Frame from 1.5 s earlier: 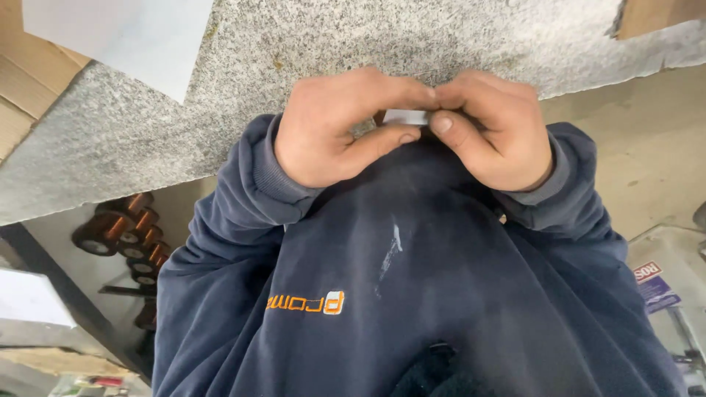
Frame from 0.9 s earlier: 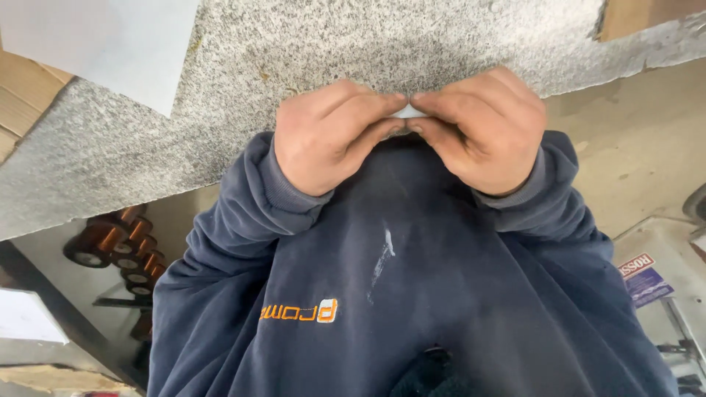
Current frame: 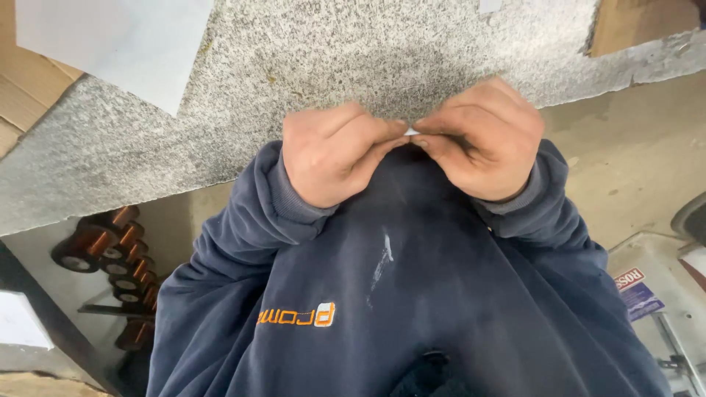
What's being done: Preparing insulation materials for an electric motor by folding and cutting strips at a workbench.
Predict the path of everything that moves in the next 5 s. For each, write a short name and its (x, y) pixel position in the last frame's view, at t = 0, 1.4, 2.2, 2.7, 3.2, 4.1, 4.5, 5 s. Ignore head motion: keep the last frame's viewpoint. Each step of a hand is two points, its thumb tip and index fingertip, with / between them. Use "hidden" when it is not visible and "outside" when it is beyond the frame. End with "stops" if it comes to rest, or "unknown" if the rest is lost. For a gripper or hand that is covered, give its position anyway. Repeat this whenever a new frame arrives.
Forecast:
narrow white insulation strip: (411, 131) (419, 141) (408, 136) (409, 115) hidden hidden hidden hidden
narrow white insulation strip: (490, 6) (490, 6) (490, 6) (490, 6) (413, 88) (428, 122) (437, 116) (436, 112)
left hand: (404, 139)/(399, 127) (376, 150)/(374, 140) (389, 145)/(391, 124) (382, 120)/(382, 106) unknown
right hand: (419, 132)/(426, 120) (451, 143)/(475, 132) (427, 140)/(432, 128) (426, 126)/(435, 97) (427, 161)/(430, 120) (462, 110)/(475, 83) (424, 123)/(440, 100) (423, 116)/(435, 95)

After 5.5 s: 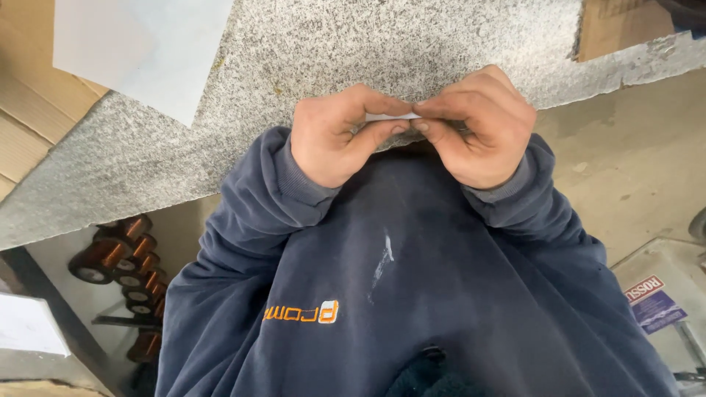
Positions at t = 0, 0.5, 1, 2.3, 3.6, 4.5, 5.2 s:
narrow white insulation strip: (408, 116) (415, 138) (417, 133) (443, 122) (402, 124) (418, 142) (417, 151)
left hand: (400, 125)/(401, 107) (397, 141)/(401, 132) (385, 151)/(388, 142) (405, 149)/(398, 104) (393, 136)/(393, 117) (385, 155)/(378, 145) (378, 164)/(362, 150)
right hand: (420, 116)/(427, 105) (423, 139)/(429, 130) (440, 147)/(451, 141) (447, 122)/(437, 109) (407, 129)/(412, 113) (440, 147)/(444, 134) (440, 158)/(459, 138)

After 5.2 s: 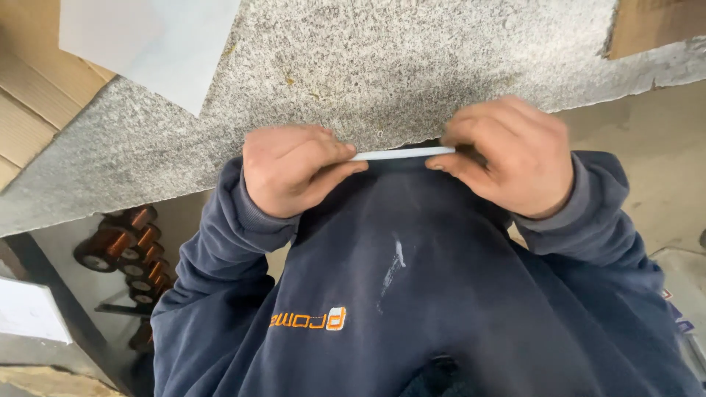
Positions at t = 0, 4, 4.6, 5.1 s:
brass-handled scissors: hidden hidden (489, 18) (452, 61)
left hand: (366, 166)/(348, 152) (203, 159)/(209, 140) (216, 313)/(234, 296) (232, 316)/(236, 298)
right hand: (430, 161)/(449, 140) outside (499, 103)/(508, 5) (458, 137)/(477, 49)

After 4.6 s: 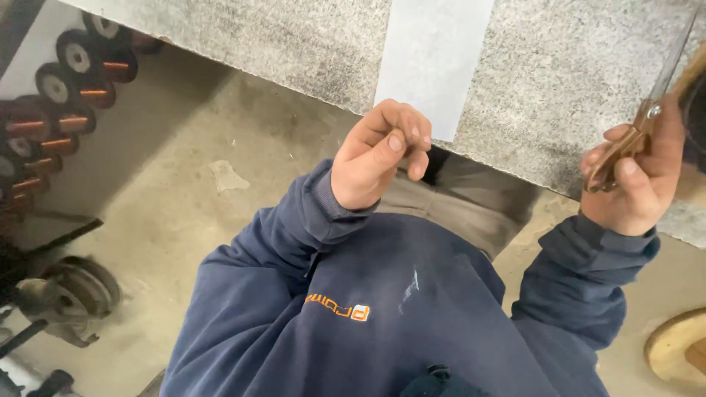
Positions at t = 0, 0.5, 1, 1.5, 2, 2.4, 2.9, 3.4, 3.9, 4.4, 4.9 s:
translucent white insulation sheet: (435, 57) (435, 57) (435, 57) (435, 57) (488, 29) (485, 55) (482, 97) (456, 47) (454, 86) (442, 89) (439, 90)
brass-handled scissors: (651, 112) (616, 119) (429, 191) (460, 188) (593, 157) (589, 84) (555, 116) (468, 193) (468, 151) (463, 153) (462, 152)
left hand: (397, 138)/(409, 140) (405, 151)/(409, 142) (438, 205)/(439, 194) (472, 206)/(471, 188) (438, 180)/(444, 117) (429, 196)/(439, 188) (451, 181)/(457, 176) (448, 131)/(455, 110) (453, 122)/(460, 111) (446, 118)/(454, 109) (445, 117)/(453, 108)
right hand: (624, 162)/(655, 117) (584, 167)/(624, 127) (452, 218)/(453, 189) (446, 212)/(443, 205) (520, 208)/(521, 163) (508, 131)/(517, 90) (507, 178)/(499, 137) (452, 228)/(454, 208) (441, 205)/(448, 186) stops

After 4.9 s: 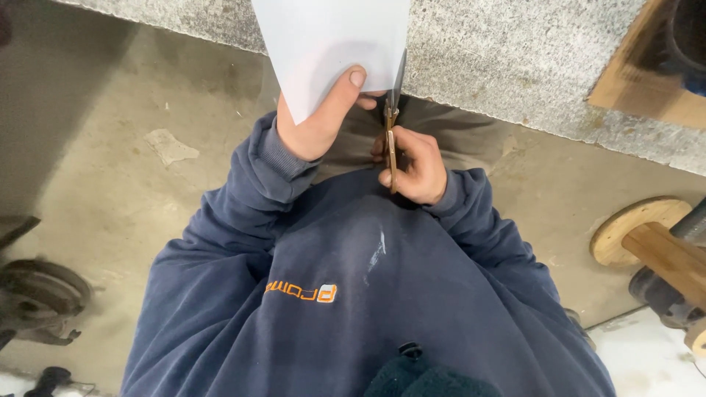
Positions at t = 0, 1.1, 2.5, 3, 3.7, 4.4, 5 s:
translucent white insulation sheet: (331, 44) (339, 48) (350, 59) (366, 56) (368, 56) (381, 63) (388, 59)
brass-handled scissors: (392, 109) (396, 108) (403, 110) (414, 107) (414, 99) (420, 98) (428, 96)
left hand: (356, 74)/(367, 57) (360, 76)/(372, 58) (368, 97)/(381, 86) (377, 110)/(388, 97) (377, 123)/(390, 116) (381, 138)/(397, 129) (384, 142)/(390, 138)
right hand: (377, 179)/(380, 152) (377, 172)/(385, 160) (376, 164)/(386, 158) (384, 162)/(384, 138) (387, 161)/(384, 133) (391, 158)/(387, 134) (401, 162)/(391, 132)

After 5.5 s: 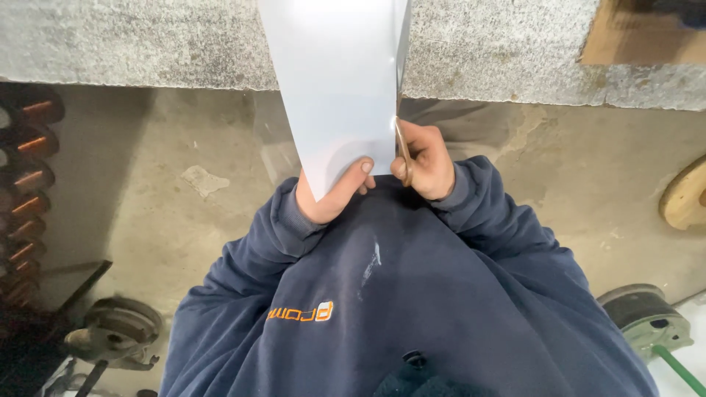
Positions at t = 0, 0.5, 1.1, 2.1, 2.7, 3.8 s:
translucent white insulation sheet: (334, 82) (329, 73) (331, 64) (339, 65) (337, 57) (359, 85)
brass-handled scissors: (398, 97) (399, 94) (404, 93) (412, 85) (412, 74) (435, 44)
left hand: (365, 163)/(371, 155) (365, 165)/(373, 160) (369, 168)/(377, 162) (376, 184)/(383, 180) (374, 185)/(383, 184) (380, 202)/(387, 204)
right hand: (397, 165)/(373, 140) (388, 164)/(385, 152) (391, 163)/(405, 167) (397, 154)/(403, 153) (397, 153)/(399, 153) (411, 130)/(406, 123)

